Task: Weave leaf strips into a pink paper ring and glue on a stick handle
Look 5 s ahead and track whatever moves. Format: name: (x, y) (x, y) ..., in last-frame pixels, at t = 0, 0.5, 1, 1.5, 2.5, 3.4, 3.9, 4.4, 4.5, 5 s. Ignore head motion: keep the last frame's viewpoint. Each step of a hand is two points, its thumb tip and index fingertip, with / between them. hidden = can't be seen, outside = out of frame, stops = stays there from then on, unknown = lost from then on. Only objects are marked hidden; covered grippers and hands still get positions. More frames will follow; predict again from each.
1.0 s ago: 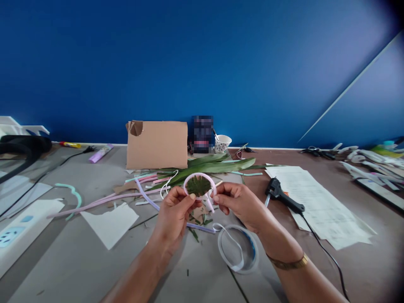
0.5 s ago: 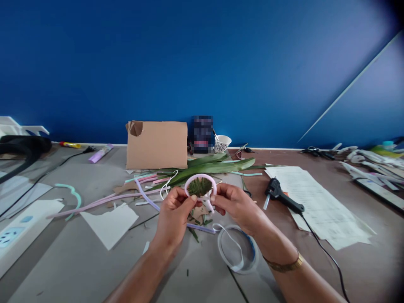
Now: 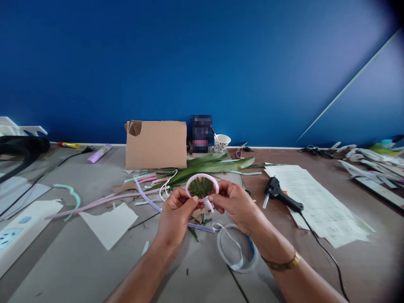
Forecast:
pink paper ring with woven green leaves: (202, 187) (202, 188) (198, 188) (197, 189) (194, 188) (197, 187) (198, 186) (194, 186) (196, 187) (203, 191)
left hand: (200, 196)/(192, 200) (201, 198)/(197, 196) (201, 198)/(195, 188) (207, 197)/(197, 188) (203, 197)/(194, 190) (207, 196)/(201, 192) (207, 195)/(205, 192) (201, 195)/(198, 191) (202, 196)/(198, 189) (202, 195)/(200, 187)
right hand: (208, 197)/(211, 196) (209, 194)/(214, 195) (211, 191)/(217, 194) (210, 191)/(217, 194) (212, 193)/(211, 196) (209, 195)/(212, 197) (209, 191)/(215, 193) stops

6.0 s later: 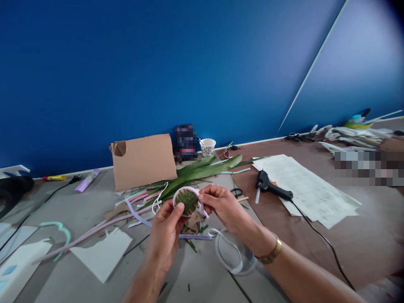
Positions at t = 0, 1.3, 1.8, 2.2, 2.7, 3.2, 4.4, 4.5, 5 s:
pink paper ring with woven green leaves: (187, 202) (184, 202) (184, 201) (183, 201) (182, 201) (178, 200) (184, 198) stops
left hand: (187, 202)/(185, 202) (185, 202)/(179, 204) (185, 201)/(180, 205) (184, 203)/(180, 206) (181, 203)/(178, 203) stops
right hand: (197, 195)/(201, 200) (197, 200)/(200, 208) (195, 199)/(197, 201) (195, 202)/(197, 201) (191, 201)/(196, 208) (190, 199)/(190, 209) (193, 201)/(196, 208) stops

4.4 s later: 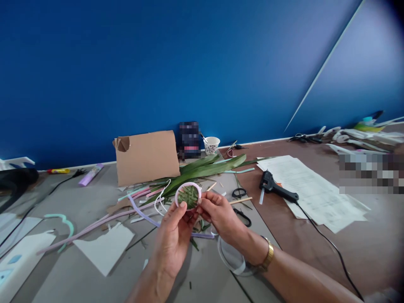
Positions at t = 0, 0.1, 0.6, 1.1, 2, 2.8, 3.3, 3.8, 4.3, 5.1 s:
pink paper ring with woven green leaves: (188, 196) (190, 194) (189, 197) (188, 199) (190, 198) (193, 195) (198, 200) (213, 204) (212, 208) (213, 225)
left hand: (188, 201)/(188, 197) (187, 200)/(188, 195) (184, 200)/(182, 197) (181, 200)/(177, 202) (184, 201)/(182, 200) (185, 198)/(188, 198) (188, 211)/(191, 207) (195, 228)/(197, 217) (192, 230)/(194, 223) (193, 224)/(202, 220)
right hand: (197, 199)/(200, 207) (198, 198)/(202, 206) (198, 201)/(201, 207) (199, 205)/(200, 210) (200, 203)/(202, 208) (201, 200)/(205, 207) (204, 196)/(201, 199) (211, 196)/(207, 196) (212, 198)/(206, 198) (211, 210)/(205, 209)

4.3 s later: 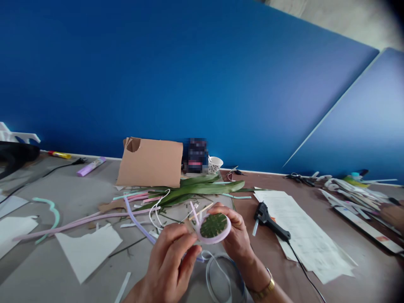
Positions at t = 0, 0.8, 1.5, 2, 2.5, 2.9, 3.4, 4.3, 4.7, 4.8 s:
pink paper ring with woven green leaves: (214, 227) (214, 245) (216, 246) (214, 245) (200, 212) (187, 227) (187, 228) (189, 229) (186, 226) (187, 226)
left hand: (191, 247)/(197, 239) (192, 240)/(205, 238) (192, 244)/(202, 234) (192, 242)/(204, 237) (190, 225)/(188, 213) (189, 225)/(190, 213) (195, 226)/(194, 228) (196, 220)/(191, 224) (194, 217)/(189, 220) (194, 218)/(190, 220)
right hand: (215, 217)/(209, 216) (214, 230)/(208, 227) (216, 229)/(209, 227) (213, 230)/(208, 230) (207, 210)/(203, 215) (203, 224)/(194, 224) (197, 229)/(197, 231) (206, 214)/(200, 221) (202, 219)/(198, 221) (202, 218)/(198, 222)

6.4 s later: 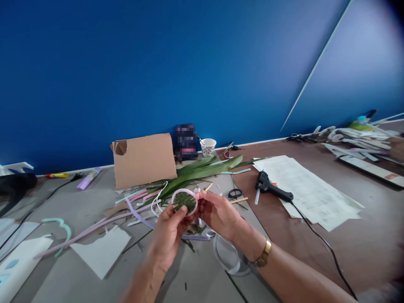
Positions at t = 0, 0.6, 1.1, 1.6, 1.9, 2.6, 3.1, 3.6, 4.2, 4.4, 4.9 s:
pink paper ring with woven green leaves: (184, 203) (184, 202) (175, 200) (174, 200) (174, 199) (191, 210) (197, 214) (200, 217) (197, 211) (197, 221) (212, 249)
left hand: (191, 205)/(189, 202) (189, 206)/(186, 204) (179, 202)/(178, 198) (176, 202)/(177, 200) (176, 201)/(177, 199) (194, 213)/(194, 211) (197, 219)/(197, 206) (198, 218)/(194, 202) (191, 209)/(192, 200) (192, 218)/(195, 208) (206, 243)/(209, 233)
right hand: (199, 193)/(198, 199) (205, 187)/(200, 191) (229, 166)/(225, 163) (208, 190)/(207, 193) (199, 194)/(199, 189) (220, 234)/(218, 232) (222, 231)/(218, 220) (238, 237)/(223, 225) (236, 240)/(221, 231) (231, 236)/(221, 223) (236, 235)/(218, 232)

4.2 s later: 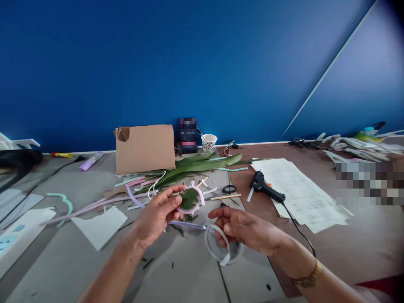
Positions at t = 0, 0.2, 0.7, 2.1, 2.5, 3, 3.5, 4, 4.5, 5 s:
pink paper ring with woven green leaves: (189, 199) (188, 207) (199, 232) (198, 223) (196, 231) (196, 237) (189, 229) (177, 220) (195, 272) outside
left hand: (184, 196)/(186, 189) (184, 204)/(188, 196) (194, 226)/(198, 219) (195, 217)/(195, 220) (193, 219)/(195, 224) (195, 225)/(196, 229) (183, 235)/(188, 219) (179, 227)/(183, 230) (209, 292)/outside outside
right hand: (222, 227)/(210, 219) (219, 225)/(211, 213) (222, 221)/(205, 217) (214, 221)/(200, 203) (213, 228)/(196, 218) (212, 231)/(195, 228) (205, 221)/(188, 222) (192, 223)/(178, 221) outside/(213, 270) outside/(247, 299)

